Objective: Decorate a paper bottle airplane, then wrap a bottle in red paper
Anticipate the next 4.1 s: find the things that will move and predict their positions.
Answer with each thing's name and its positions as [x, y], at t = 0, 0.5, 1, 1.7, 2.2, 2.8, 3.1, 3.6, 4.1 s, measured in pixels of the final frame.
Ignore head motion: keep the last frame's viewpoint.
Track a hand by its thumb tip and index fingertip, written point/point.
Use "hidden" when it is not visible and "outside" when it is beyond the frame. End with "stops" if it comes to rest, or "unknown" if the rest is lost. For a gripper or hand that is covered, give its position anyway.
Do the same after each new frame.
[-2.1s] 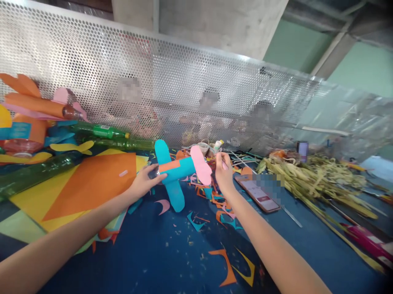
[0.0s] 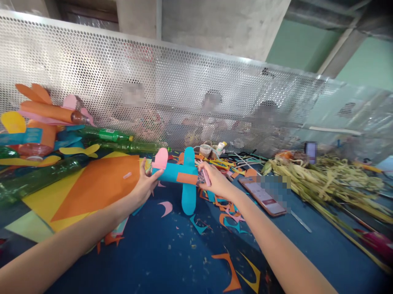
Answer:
blue and pink paper bottle airplane: [179, 174] [182, 174] [182, 173] [184, 188] stops
pink pen: [206, 176] [204, 176] [209, 179] [211, 206] [209, 207] [215, 206] [215, 206] [211, 212] [209, 207]
left hand: [164, 171]/[154, 159] [179, 204]/[192, 193] [190, 190]/[197, 189] [191, 233]/[196, 215] [194, 233]/[198, 218] stops
right hand: [201, 185]/[199, 173] [205, 182]/[201, 171] [208, 182]/[206, 174] [207, 198]/[212, 206] [204, 201]/[209, 208] [211, 200]/[217, 207] [212, 199]/[217, 207] [206, 205]/[213, 211] [204, 200]/[210, 208]

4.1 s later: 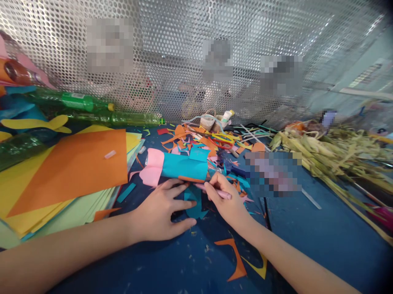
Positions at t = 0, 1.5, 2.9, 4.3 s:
left hand: [192, 223]/[198, 205] [192, 219]/[198, 205] [191, 218]/[198, 205] [195, 231]/[203, 204]

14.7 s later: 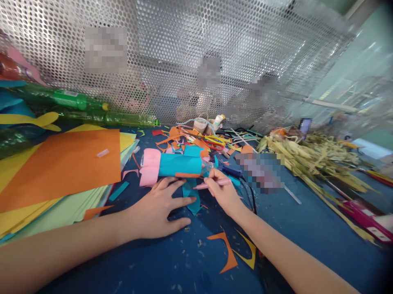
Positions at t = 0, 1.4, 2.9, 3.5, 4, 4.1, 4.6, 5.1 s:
right hand: [205, 177]/[212, 186] [200, 178]/[208, 188] [200, 179]/[208, 187] [212, 172]/[219, 184] [205, 174]/[212, 185] stops

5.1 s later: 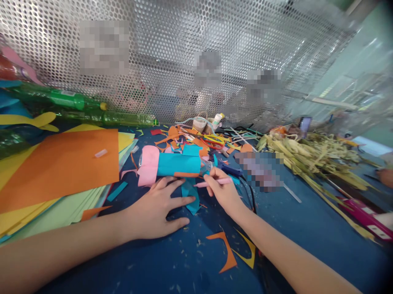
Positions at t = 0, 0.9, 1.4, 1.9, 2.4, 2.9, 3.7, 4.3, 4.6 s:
pink pen: [213, 183] [215, 184] [213, 184] [211, 185] [214, 184] [214, 184] [222, 179] [208, 181] [209, 178]
left hand: [186, 221]/[195, 200] [186, 222]/[196, 201] [186, 221]/[195, 200] [186, 221]/[195, 200] [186, 221]/[195, 201] [186, 221]/[196, 200] [184, 229]/[192, 198] [163, 192]/[165, 181] [154, 157]/[152, 133]
right hand: [205, 174]/[212, 185] [206, 174]/[214, 185] [204, 176]/[212, 185] [203, 177]/[211, 185] [206, 176]/[213, 185] [205, 177]/[212, 185] [216, 172]/[212, 169] [199, 182]/[197, 170] [202, 179]/[200, 167]

